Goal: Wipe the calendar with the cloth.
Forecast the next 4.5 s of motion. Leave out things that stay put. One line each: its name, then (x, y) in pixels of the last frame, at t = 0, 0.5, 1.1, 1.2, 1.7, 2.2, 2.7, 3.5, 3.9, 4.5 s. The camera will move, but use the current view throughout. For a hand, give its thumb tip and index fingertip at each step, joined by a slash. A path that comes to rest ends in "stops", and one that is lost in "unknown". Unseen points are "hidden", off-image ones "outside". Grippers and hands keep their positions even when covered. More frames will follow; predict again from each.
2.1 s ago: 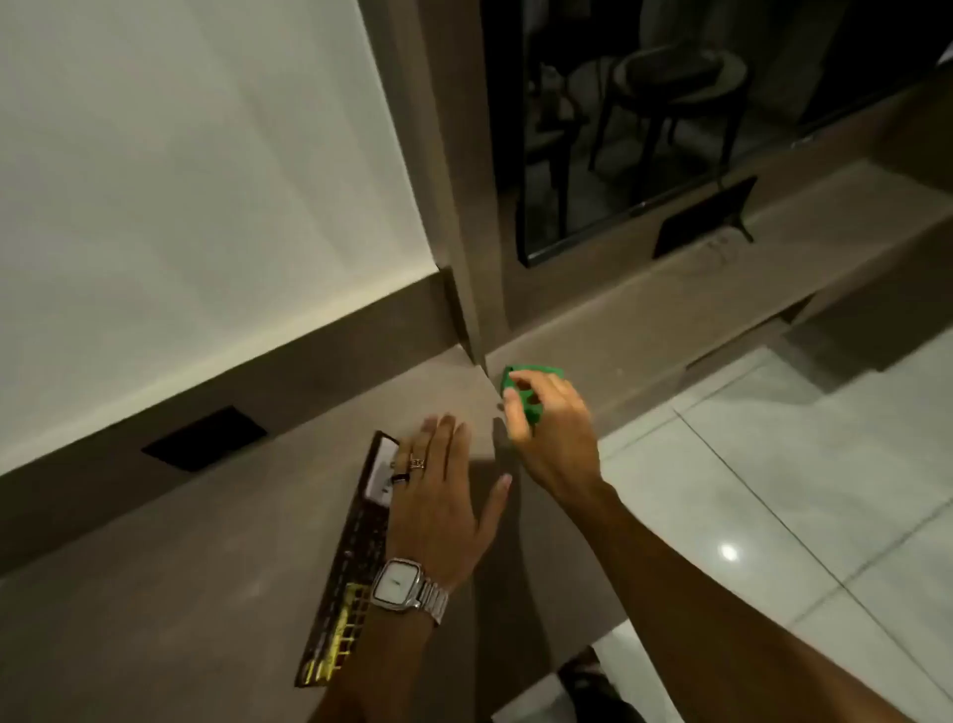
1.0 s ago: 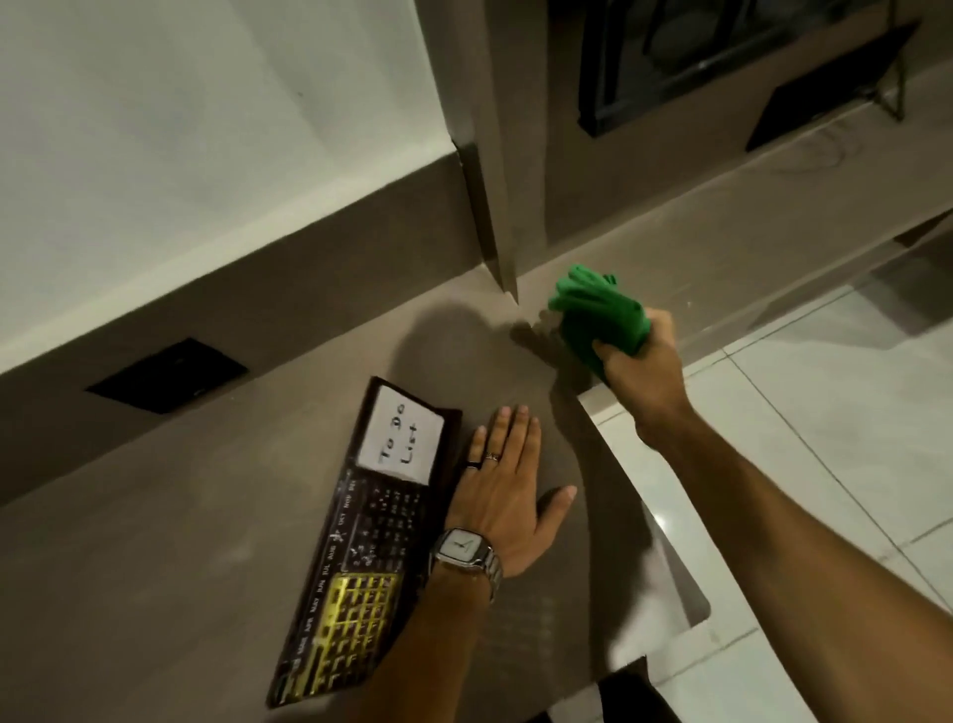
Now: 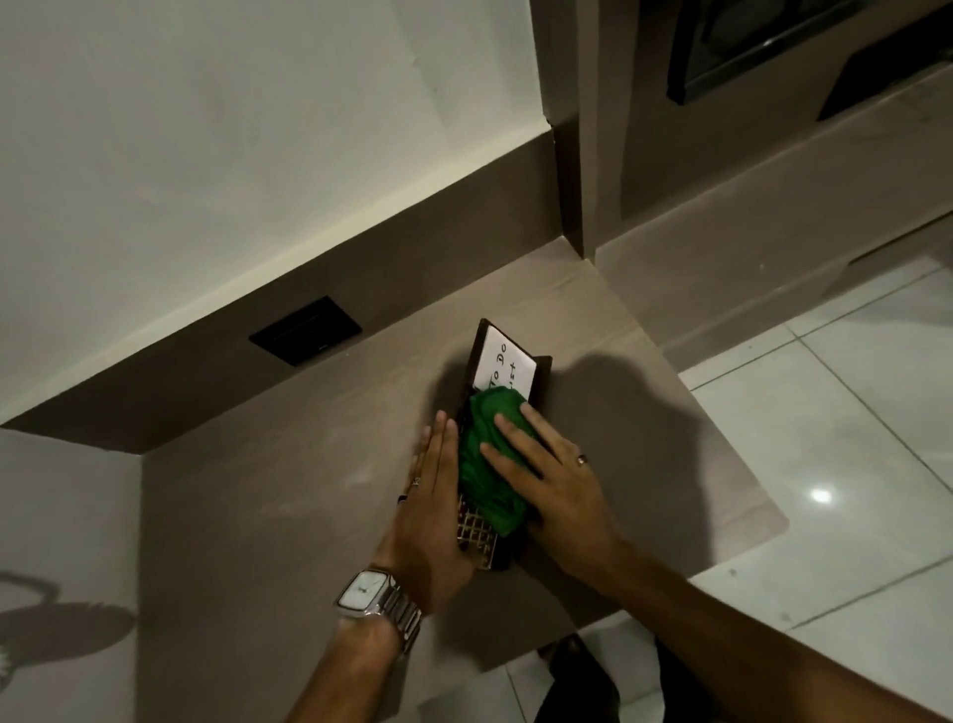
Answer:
green cloth: (496, 455) (486, 443) (499, 454) (490, 470) (529, 463) (537, 466) (539, 472) (556, 369) (525, 487) (534, 447)
right hand: (510, 499)/(486, 438) (503, 480)/(474, 423) (516, 488)/(490, 429) (503, 506)/(471, 450) (538, 502)/(512, 442) (553, 497)/(525, 451) (568, 505)/(528, 491) (578, 405)/(545, 371) (545, 525)/(510, 499) (560, 500)/(519, 451)

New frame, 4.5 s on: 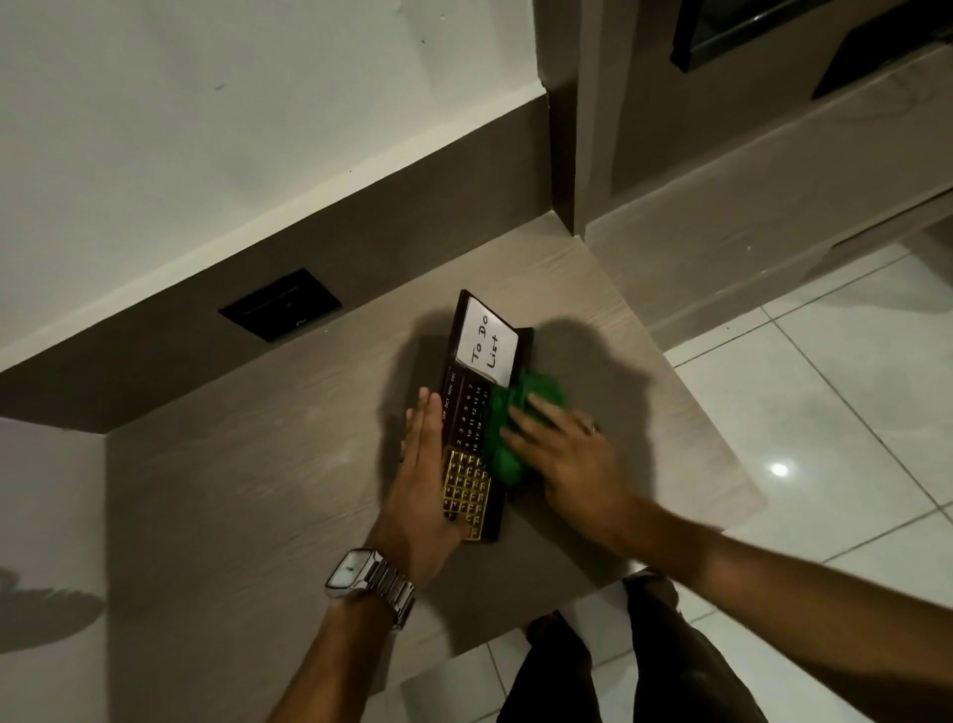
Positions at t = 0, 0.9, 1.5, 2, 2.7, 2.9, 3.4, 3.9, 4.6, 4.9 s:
green cloth: (521, 428) (505, 451) (466, 380) (491, 361) (447, 471) (471, 389) (477, 411) (475, 396) (533, 330) (527, 395)
left hand: (479, 510)/(430, 389) (482, 507)/(432, 386) (478, 509)/(434, 387) (475, 501)/(435, 380) (494, 518)/(453, 469) (454, 516)/(447, 423) (470, 510)/(419, 411) (472, 522)/(428, 423) (472, 519)/(416, 406) (475, 518)/(423, 403)
right hand: (546, 481)/(507, 433) (553, 478)/(507, 430) (510, 428)/(462, 381) (528, 407)/(503, 339) (466, 524)/(437, 459) (489, 441)/(472, 374) (495, 467)/(478, 399) (491, 456)/(473, 379) (562, 373)/(537, 311) (535, 460)/(523, 390)

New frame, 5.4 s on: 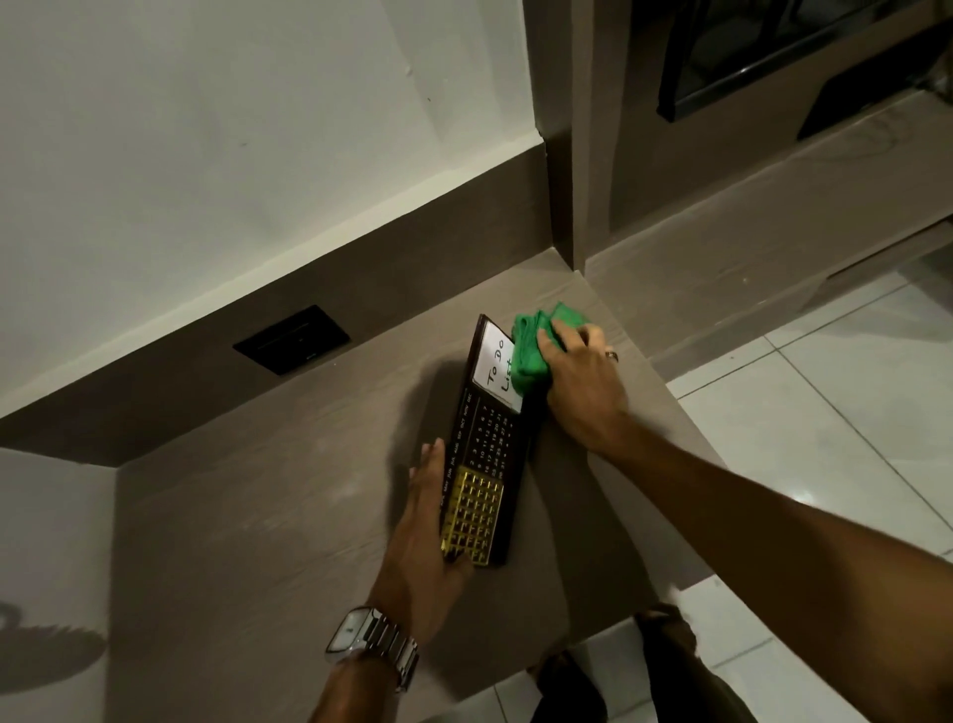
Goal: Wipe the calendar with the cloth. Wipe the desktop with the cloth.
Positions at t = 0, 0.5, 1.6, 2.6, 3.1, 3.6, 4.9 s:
green cloth: (542, 346) (509, 576) (541, 407) (616, 401) (667, 397) (646, 311) (639, 307)
dark desk calendar with to-do list note: (487, 443) (487, 440) (483, 441) (491, 441) (511, 425) (511, 425) (493, 433)
left hand: (475, 549)/(431, 434) (502, 540)/(429, 438) (476, 545)/(429, 434) (481, 538)/(423, 437) (565, 473)/(485, 379) (664, 457)/(617, 389) (494, 495)/(449, 404)
right hand: (555, 378)/(545, 320) (524, 657)/(492, 587) (549, 474)/(528, 409) unknown

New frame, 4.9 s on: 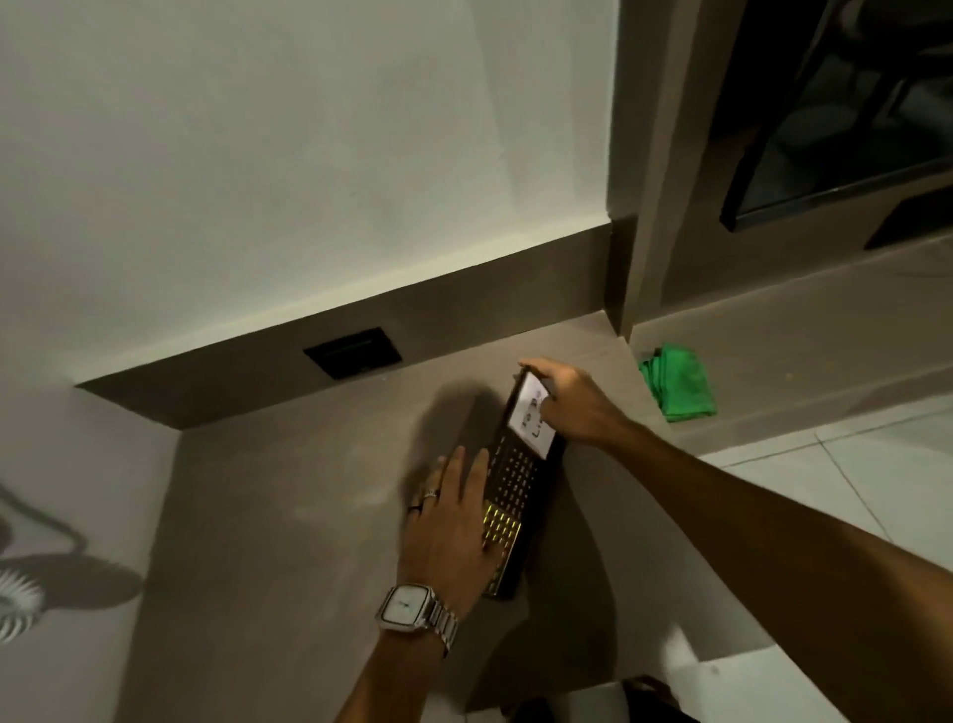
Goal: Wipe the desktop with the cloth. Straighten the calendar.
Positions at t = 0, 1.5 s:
dark desk calendar with to-do list note: (517, 480) (411, 418)
left hand: (506, 535)/(482, 444) (311, 451)/(281, 439)
right hand: (545, 403)/(523, 363) (541, 433)/(540, 423)

